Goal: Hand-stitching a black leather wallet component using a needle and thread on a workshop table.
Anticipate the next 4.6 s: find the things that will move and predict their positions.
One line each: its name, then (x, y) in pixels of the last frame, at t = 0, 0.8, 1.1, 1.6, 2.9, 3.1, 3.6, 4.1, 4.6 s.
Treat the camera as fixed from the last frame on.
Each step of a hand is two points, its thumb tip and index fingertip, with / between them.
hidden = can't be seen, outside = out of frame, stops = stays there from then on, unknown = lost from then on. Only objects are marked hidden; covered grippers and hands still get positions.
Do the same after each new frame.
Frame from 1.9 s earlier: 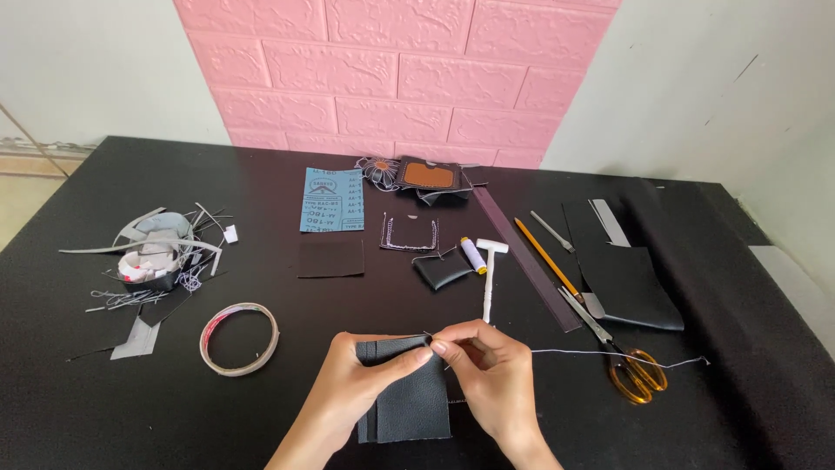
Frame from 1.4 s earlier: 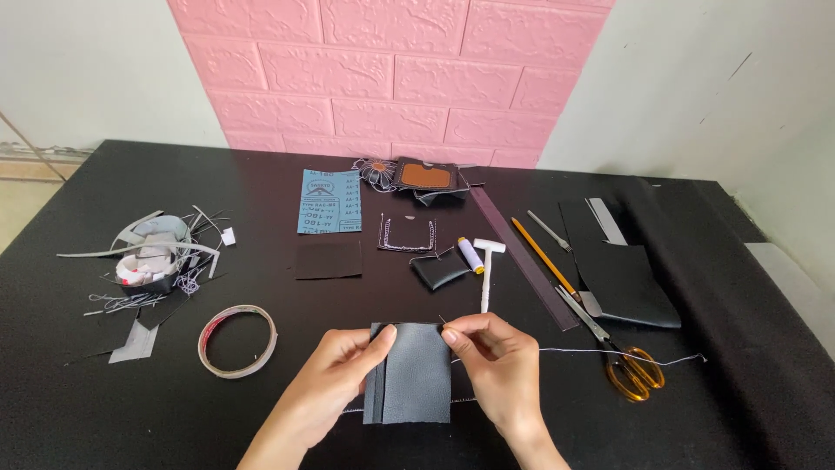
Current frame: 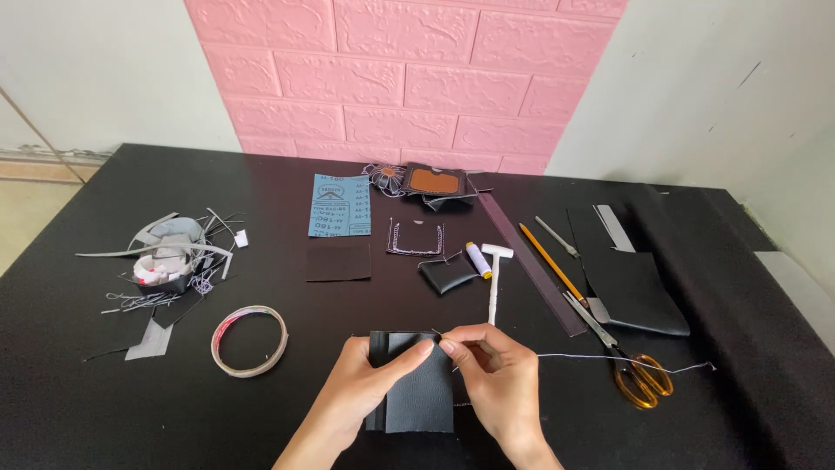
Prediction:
stack of black leather wallet pieces: (414, 385) (417, 379) (419, 391) (419, 396) (408, 408) stops
sewing needle with white thread: (438, 334) (461, 322) (452, 326) (446, 330) (455, 368) (456, 369) (450, 363) stops
left hand: (430, 341)/(395, 369) (428, 348)/(440, 340) (439, 353)/(440, 362) (442, 355)/(450, 357) (439, 377)/(446, 367) (439, 376)/(447, 366) (436, 373)/(445, 367) (434, 371)/(437, 368) (433, 369)/(436, 371)
right hand: (448, 344)/(443, 341) (458, 339)/(455, 331) (456, 341)/(454, 337) (452, 345)/(449, 342) (464, 360)/(451, 365) (467, 359)/(452, 363) (463, 356)/(448, 358) (482, 348)/(448, 359) (483, 347)/(447, 355)

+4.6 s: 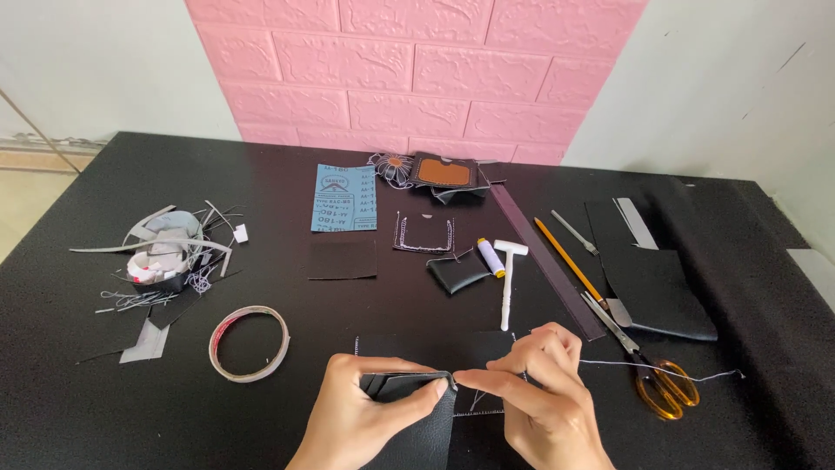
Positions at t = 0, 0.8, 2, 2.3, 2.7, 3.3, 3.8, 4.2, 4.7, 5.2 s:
right hand: (499, 362)/(460, 372) (505, 367)/(470, 379) (495, 386)/(458, 399) (486, 390)/(457, 396) (494, 387)/(454, 387) (485, 382)/(459, 392) (482, 383)/(465, 399) (466, 386)/(463, 382) (467, 376)/(458, 391) (466, 375)/(455, 392)

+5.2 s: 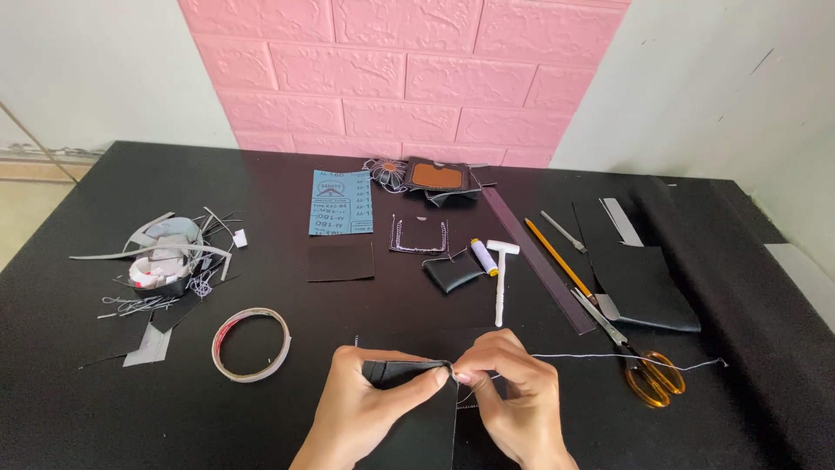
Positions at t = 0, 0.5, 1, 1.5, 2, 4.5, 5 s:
stack of black leather wallet pieces: (414, 419) (408, 414) (411, 418) (412, 419) (406, 406) (393, 381) (368, 378)
sewing needle with white thread: (454, 373) (453, 358) (459, 361) (458, 368) (436, 355) hidden hidden
left hand: (444, 372)/(446, 373) (439, 364)/(442, 365) (449, 373)/(452, 370) (451, 377)/(449, 370) (435, 360)/(440, 359) (411, 333)/(412, 327) (396, 334)/(398, 326)
right hand: (465, 365)/(455, 380) (460, 361)/(457, 357) (463, 360)/(460, 359) (466, 361)/(464, 370) (448, 365)/(442, 350) unknown

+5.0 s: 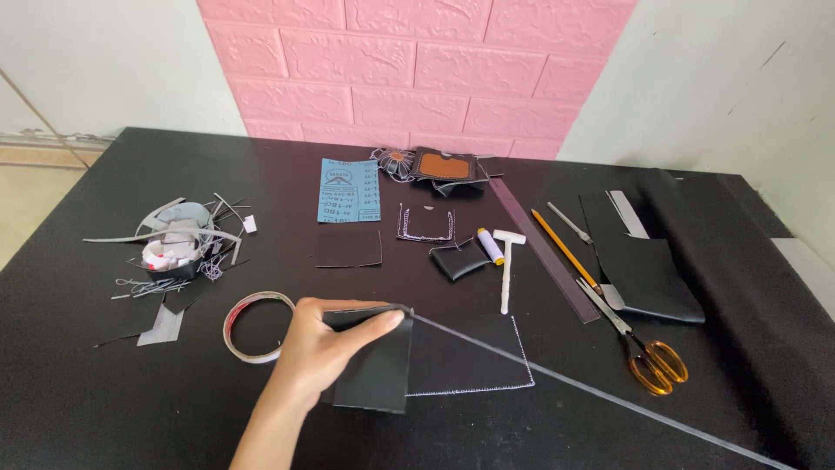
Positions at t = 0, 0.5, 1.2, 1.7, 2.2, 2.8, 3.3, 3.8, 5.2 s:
stack of black leather wallet pieces: (370, 360) (388, 367) (391, 373) (407, 386) (418, 391) (416, 399) (410, 400) (414, 404) (418, 382)
sewing needle with white thread: hidden hidden (432, 357) (463, 332) (463, 346) (462, 352) (457, 362) (458, 358) (461, 331)
left hand: (398, 318)/(400, 311) (413, 321)/(415, 317) (420, 324)/(424, 323) (430, 362)/(433, 334) (439, 368)/(446, 345) (441, 365)/(448, 353) (450, 363)/(449, 364) (449, 360)/(451, 360) (441, 350)/(445, 335)

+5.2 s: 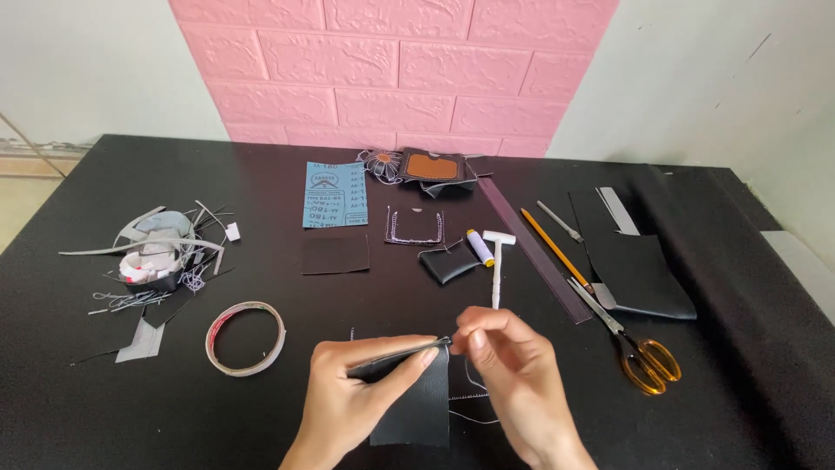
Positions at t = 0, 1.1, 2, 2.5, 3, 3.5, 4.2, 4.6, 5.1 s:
stack of black leather wallet pieces: (408, 392) (427, 374) (440, 361) (436, 362) (443, 363) (441, 369) (438, 361) (438, 366) (432, 375)
sewing needle with white thread: (453, 337) (466, 323) (456, 312) (446, 310) (454, 310) (446, 317) (491, 293) (480, 297) (470, 307)
left hand: (431, 357)/(436, 343) (424, 352)/(442, 319) (420, 330)/(447, 317) (412, 334)/(415, 331) (428, 339)/(436, 314) (437, 350)/(431, 352) (423, 336)/(408, 327) (422, 341)/(405, 330) (421, 353)/(414, 301)
right hand: (471, 338)/(463, 337) (471, 326)/(463, 327) (482, 317)/(474, 316) (481, 316)/(472, 313) (483, 316)/(475, 310) (478, 321)/(468, 316) (498, 304)/(505, 291) (469, 339)/(462, 312) (463, 336)/(461, 327)

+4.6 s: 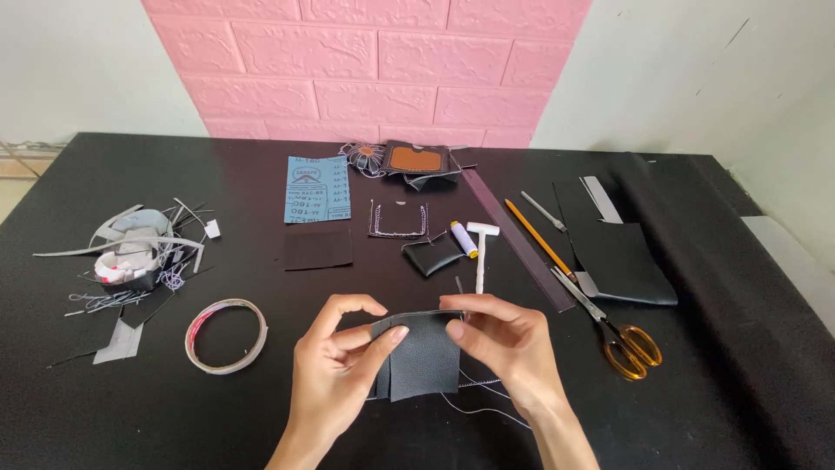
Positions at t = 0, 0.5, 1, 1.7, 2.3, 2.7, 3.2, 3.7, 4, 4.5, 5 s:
stack of black leather wallet pieces: (417, 356) (412, 366) (402, 365) (391, 374) (393, 376) (396, 370) (397, 365) (397, 364) (394, 370) (390, 371) (395, 363)
sewing needle with white thread: (459, 287) (449, 297) (434, 302) (430, 309) (428, 307) (437, 299) (438, 299) (436, 299) (432, 302) (430, 303) (438, 297)
left hand: (401, 333)/(385, 322) (401, 344)/(394, 293) (423, 338)/(421, 331) (413, 342)/(412, 336) (421, 350)/(420, 327) (395, 338)/(413, 317) (379, 319)/(417, 318) (391, 345)/(405, 314) (386, 338)/(412, 322) (376, 334)/(406, 322) (382, 324)/(415, 319)
right hand: (448, 329)/(442, 302) (443, 327)/(441, 318) (429, 333)/(427, 320) (425, 344)/(420, 334) (426, 337)/(422, 332) (436, 330)/(433, 324) (436, 328)/(431, 320) (433, 327)/(428, 320) (431, 330)/(426, 325) (430, 331)/(423, 324) (433, 325)/(429, 317)

